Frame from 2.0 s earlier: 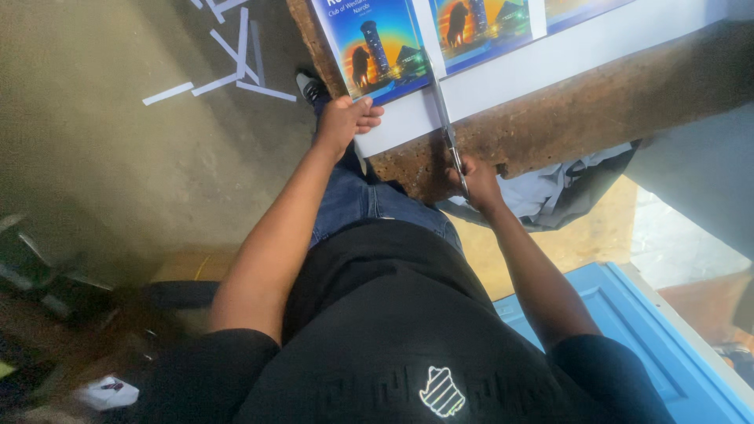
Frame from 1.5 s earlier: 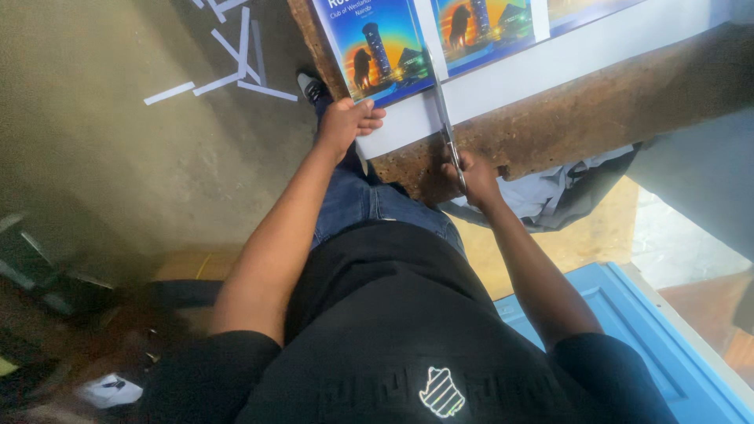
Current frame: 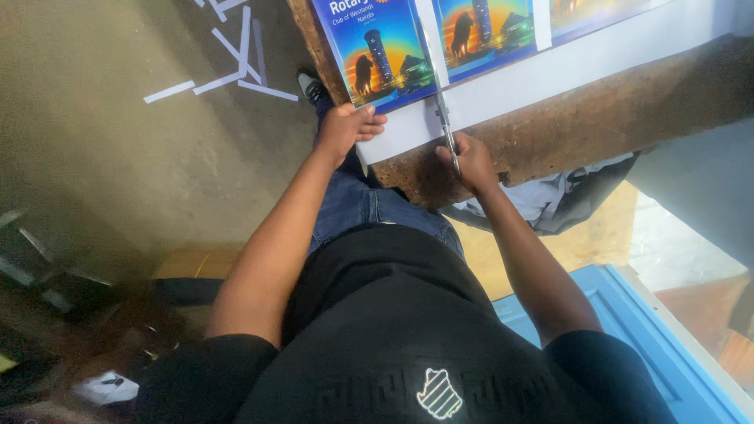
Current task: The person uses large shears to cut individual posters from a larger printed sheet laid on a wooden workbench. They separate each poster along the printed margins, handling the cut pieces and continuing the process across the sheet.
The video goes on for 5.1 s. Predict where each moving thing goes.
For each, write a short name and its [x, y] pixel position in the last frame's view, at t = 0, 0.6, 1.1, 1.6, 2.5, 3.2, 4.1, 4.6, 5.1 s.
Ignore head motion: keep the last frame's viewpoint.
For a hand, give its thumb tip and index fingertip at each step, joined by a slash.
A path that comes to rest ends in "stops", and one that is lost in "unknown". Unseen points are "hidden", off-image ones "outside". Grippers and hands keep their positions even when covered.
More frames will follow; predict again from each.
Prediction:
large metal shears: [442, 106] [439, 95] [435, 82] [433, 75] [426, 54] [423, 40] [422, 37] [421, 40] [416, 23]
blue Rotary poster bunch: [378, 47] [379, 48] [377, 47] [376, 44] [373, 46] [372, 44] [372, 44] [371, 46] [312, 14]
left hand: [373, 105]/[371, 113] [373, 105]/[372, 112] [372, 106]/[369, 112] [372, 104]/[366, 112] [371, 105]/[364, 112] [368, 105]/[369, 115] [367, 106]/[369, 115] [369, 118]/[369, 122] [340, 81]/[336, 82]
right hand: [438, 147]/[448, 150] [436, 130]/[447, 137] [430, 121]/[440, 128] [431, 115]/[437, 121] [423, 96]/[428, 100] [413, 78]/[428, 88] [426, 79]/[430, 85] [421, 79]/[425, 86] [412, 69]/[425, 76]

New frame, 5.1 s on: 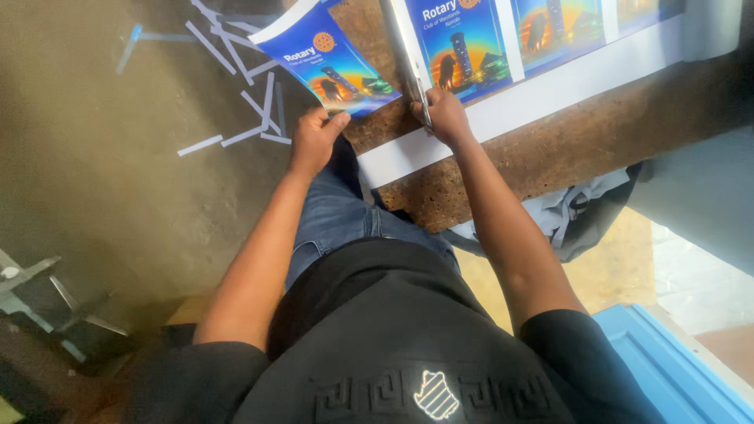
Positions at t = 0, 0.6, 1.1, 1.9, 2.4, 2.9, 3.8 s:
blue Rotary poster bunch: [328, 61] outside outside outside outside outside outside
left hand: [350, 112]/[347, 115] outside [310, 12]/[310, 23] outside/[293, 2] outside/[296, 3] outside/[295, 5] [303, 0]/[297, 11]
right hand: [412, 105]/[424, 111] [412, 102]/[426, 112] [410, 104]/[426, 114] [410, 103]/[419, 110] [405, 90]/[415, 96] [402, 91]/[417, 99] [407, 98]/[422, 105]

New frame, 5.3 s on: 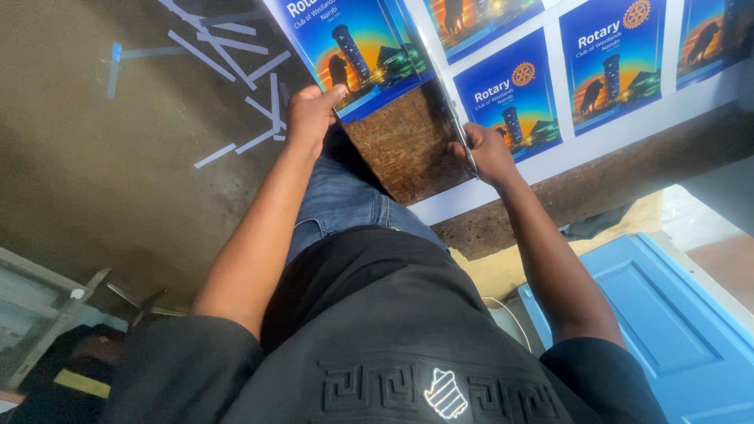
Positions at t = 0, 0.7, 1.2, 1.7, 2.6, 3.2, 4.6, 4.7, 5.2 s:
large metal shears: [454, 115] [452, 109] [447, 100] [440, 86] [433, 68] [429, 57] [420, 42] stops
right hand: [445, 151]/[457, 150] [440, 142]/[455, 141] [437, 137]/[455, 138] [430, 120]/[448, 122] [422, 105]/[445, 109] [417, 96]/[439, 99] [417, 89]/[423, 83] [417, 85]/[423, 83] [413, 76]/[424, 80]

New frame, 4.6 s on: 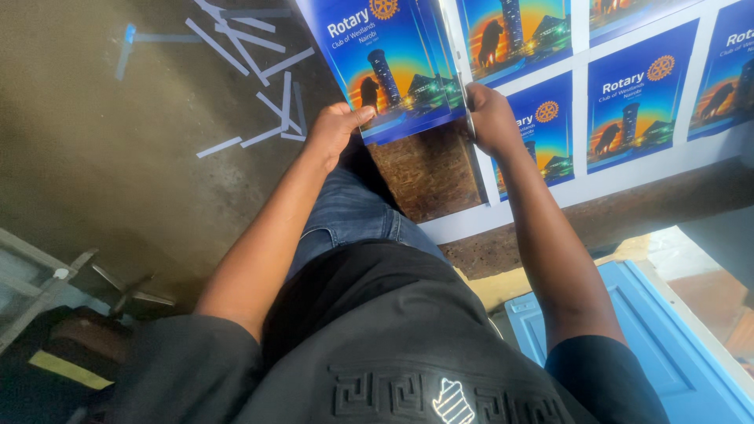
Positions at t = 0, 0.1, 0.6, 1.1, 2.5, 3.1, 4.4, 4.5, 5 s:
large metal shears: [458, 73] [458, 72] [456, 68] [456, 66] [475, 165] [487, 185] [448, 56] stops
blue Rotary poster bunch: [381, 57] [381, 57] [380, 56] [379, 56] [380, 51] [340, 54] outside outside outside
left hand: [374, 108]/[366, 112] [375, 108]/[366, 112] [372, 109]/[365, 114] [372, 109]/[366, 115] [379, 101]/[372, 106] [352, 110]/[342, 100] outside outside outside
right hand: [449, 117]/[455, 111] [450, 113]/[456, 111] [447, 104]/[457, 108] [441, 94]/[469, 104] [468, 207]/[482, 215] [475, 222]/[485, 228] [424, 114]/[432, 126] [426, 114]/[437, 124] [437, 118]/[450, 124]

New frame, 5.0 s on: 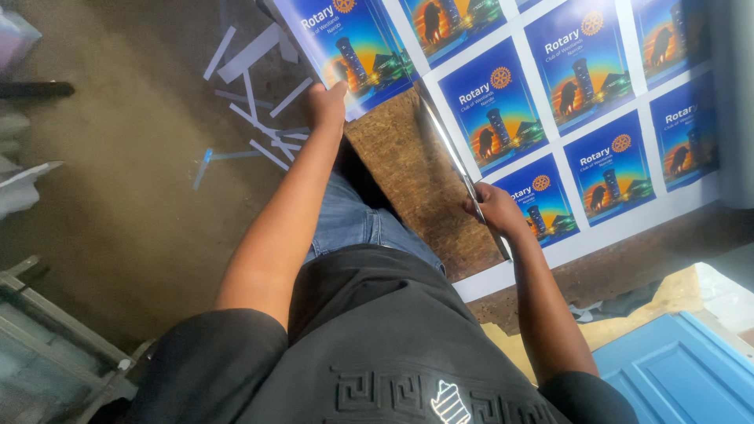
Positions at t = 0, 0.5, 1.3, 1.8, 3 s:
large metal shears: [457, 163] [460, 170] [478, 212] stops
blue Rotary poster bunch: [346, 45] [355, 74] [378, 137] [373, 132] [383, 143]
left hand: [346, 84]/[336, 93] [351, 114]/[344, 117] [378, 171]/[373, 172] [373, 161]/[367, 161] [382, 172]/[376, 172]
right hand: [459, 203]/[469, 205] [458, 207]/[468, 210] [476, 244]/[482, 239] [473, 233]/[480, 232] [476, 238]/[485, 236]

